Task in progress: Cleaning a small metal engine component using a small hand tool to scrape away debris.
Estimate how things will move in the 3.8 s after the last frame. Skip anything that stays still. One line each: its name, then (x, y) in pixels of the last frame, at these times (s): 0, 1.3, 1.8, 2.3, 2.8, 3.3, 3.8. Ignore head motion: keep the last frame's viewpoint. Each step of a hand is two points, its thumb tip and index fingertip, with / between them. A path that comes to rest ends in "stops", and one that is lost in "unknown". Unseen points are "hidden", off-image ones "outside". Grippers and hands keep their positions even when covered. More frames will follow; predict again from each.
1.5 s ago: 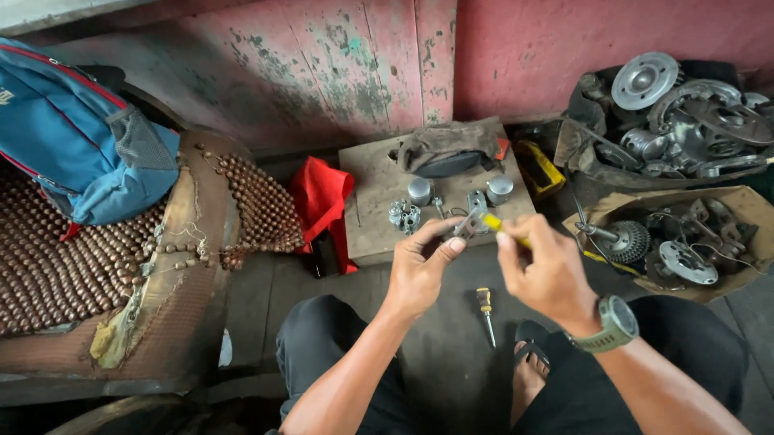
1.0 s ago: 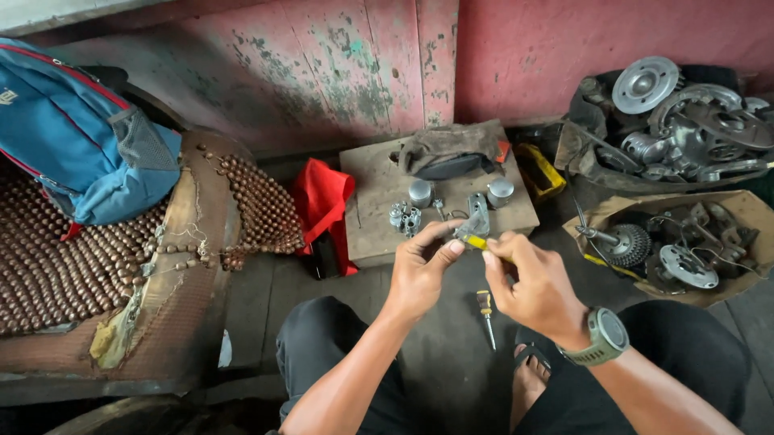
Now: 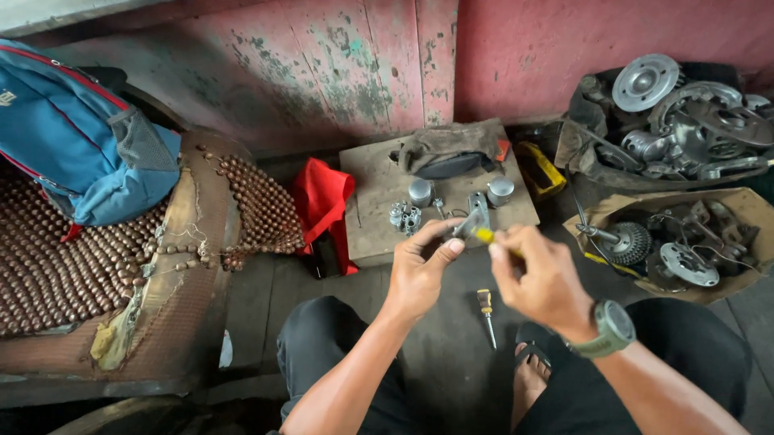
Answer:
yellow-handled wire brush: (493, 240) (507, 233) (490, 246) (510, 233) (498, 238) (490, 244) (513, 230)
right hand: (492, 251)/(499, 251) (503, 240)/(509, 239) (491, 255)/(497, 255) (507, 240)/(512, 240) (498, 247)/(504, 248) (491, 253)/(499, 254) (510, 234)/(516, 235)

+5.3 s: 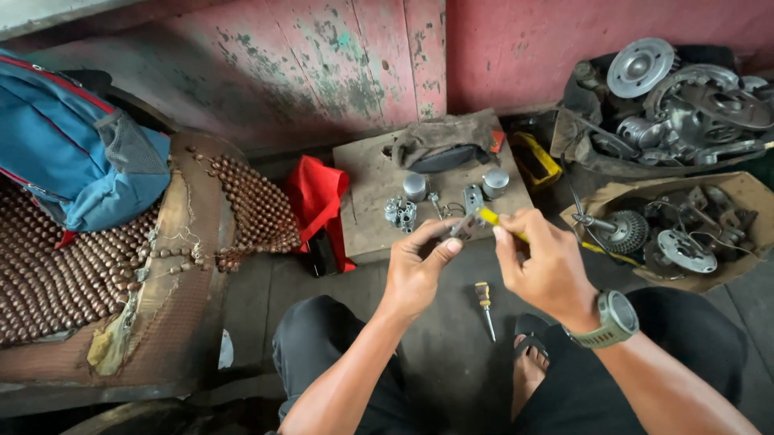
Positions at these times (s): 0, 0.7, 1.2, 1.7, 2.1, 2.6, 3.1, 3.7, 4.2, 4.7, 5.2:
yellow-handled wire brush: (503, 225) (481, 236) (523, 207) (546, 189) (591, 173) (593, 165) (586, 158) (581, 154) (568, 156) (551, 207) (507, 238)
small grey metal engine part: (464, 226) (456, 230) (461, 219) (459, 218) (442, 209) hidden hidden hidden hidden hidden hidden
thin metal piston ring: (453, 210) (453, 210) (453, 210) (453, 210) (453, 210) (453, 210) (453, 210) (452, 202) (495, 177) (501, 199) (486, 241)
left hand: (462, 242)/(464, 222) (461, 242)/(463, 222) (452, 232)/(454, 215) (451, 231)/(453, 214) (459, 213)/(452, 206) (440, 223)/(434, 215) (441, 225)/(436, 221) (445, 208)/(443, 206) (485, 181)/(484, 181) (490, 226)/(470, 170) (487, 271)/(473, 205)
right hand: (499, 230)/(506, 231) (484, 246)/(492, 249) (507, 210)/(518, 195) (530, 192)/(537, 180) (569, 173)/(581, 170) (573, 170)/(582, 166) (565, 162)/(575, 158) (566, 158)/(573, 156) (556, 163)/(549, 156) (540, 203)/(546, 191) (499, 237)/(499, 238)

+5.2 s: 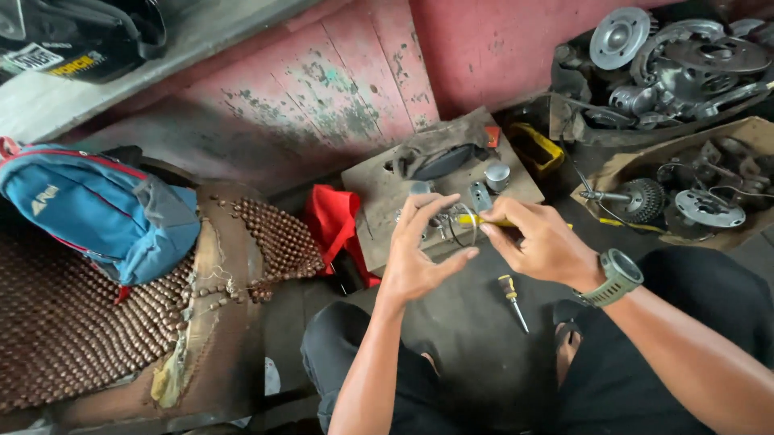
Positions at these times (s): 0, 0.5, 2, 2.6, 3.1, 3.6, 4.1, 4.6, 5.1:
yellow-handled wire brush: (496, 221) (492, 233) (498, 223) (497, 223) (509, 211) (515, 205) (499, 222) (499, 227) (507, 215)
left hand: (479, 254)/(455, 196) (474, 257)/(460, 203) (478, 258)/(467, 204) stops
right hand: (488, 221)/(489, 223) (484, 242)/(490, 244) (492, 230)/(493, 234) (490, 235)/(495, 236) (496, 224)/(500, 224) (503, 216)/(505, 220) (494, 232)/(496, 232) (491, 239)/(493, 240) (497, 227)/(497, 226)

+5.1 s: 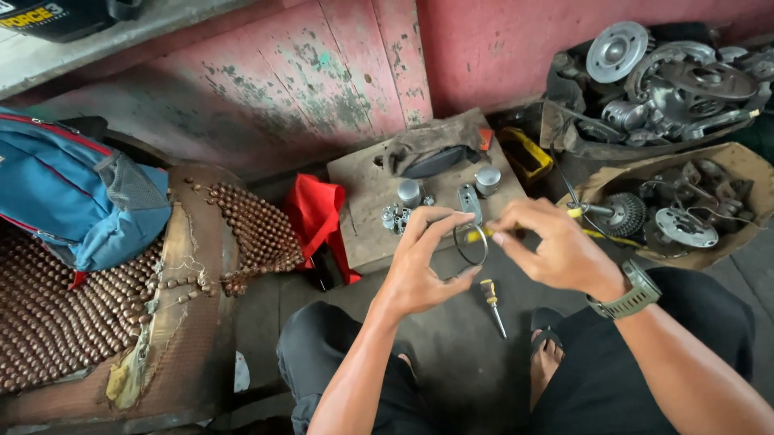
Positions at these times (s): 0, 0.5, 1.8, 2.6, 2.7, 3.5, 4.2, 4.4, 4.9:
yellow-handled wire brush: (508, 227) (503, 227) (497, 236) (496, 238) (495, 239) (497, 240) (503, 242) stops
left hand: (474, 268)/(472, 214) (472, 268)/(470, 217) (470, 269)/(477, 221) (467, 268)/(481, 226) (474, 273)/(480, 225) (472, 268)/(483, 233) (474, 268)/(482, 233) (474, 266)/(477, 220) (472, 267)/(450, 196)
right hand: (496, 239)/(497, 239) (492, 237)/(493, 238) (493, 241)/(496, 246) stops

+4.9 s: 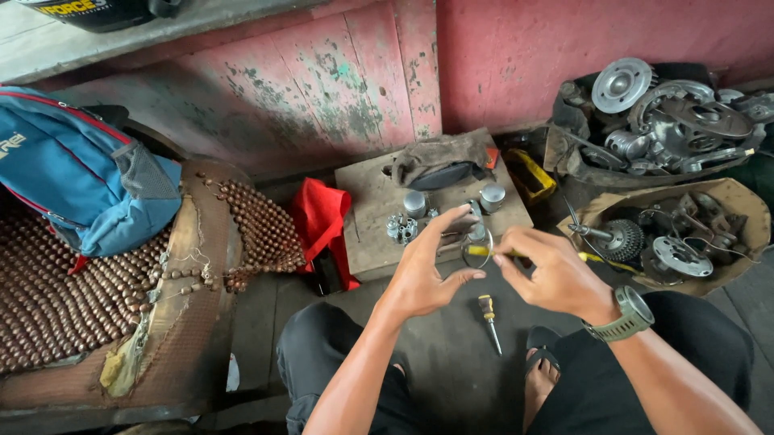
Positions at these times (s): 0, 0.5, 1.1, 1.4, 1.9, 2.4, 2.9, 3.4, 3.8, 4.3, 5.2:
yellow-handled wire brush: (513, 254) (511, 249) (513, 252) (513, 257) (513, 254) (513, 258) (518, 267) (518, 266) (517, 262) (519, 266) (516, 270)
left hand: (482, 274)/(465, 204) (483, 277)/(466, 206) (484, 282)/(467, 208) (484, 280)/(468, 211) (484, 282)/(468, 210) (487, 288)/(473, 213) (483, 285)/(472, 213) (478, 280)/(471, 212) (478, 282)/(473, 212) (478, 285)/(470, 212) (479, 290)/(476, 217)
right hand: (498, 255)/(499, 260) (500, 252)/(500, 256) (498, 257)/(501, 262) (496, 262)/(498, 268) (495, 256)/(500, 264) (496, 259)/(499, 268) (496, 268)/(500, 278) (496, 267)/(498, 276) (497, 261)/(497, 271) (498, 267)/(498, 274) (500, 273)/(500, 279)

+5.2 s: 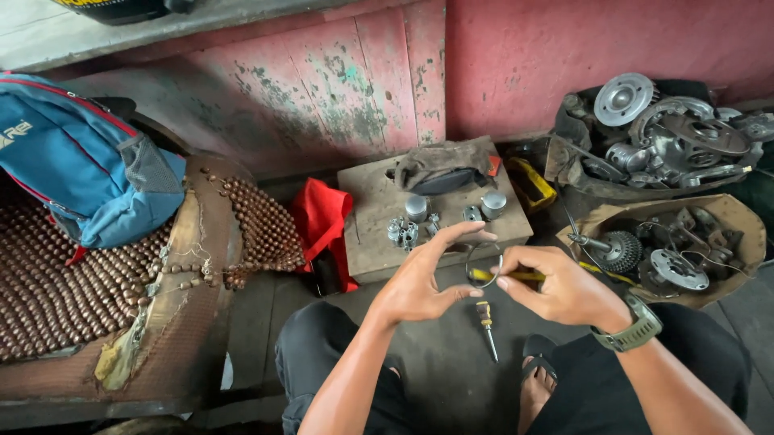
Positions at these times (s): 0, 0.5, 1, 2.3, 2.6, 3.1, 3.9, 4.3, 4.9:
left hand: (483, 294)/(484, 221) (485, 294)/(483, 220) (483, 287)/(502, 255) (491, 292)/(483, 219) stops

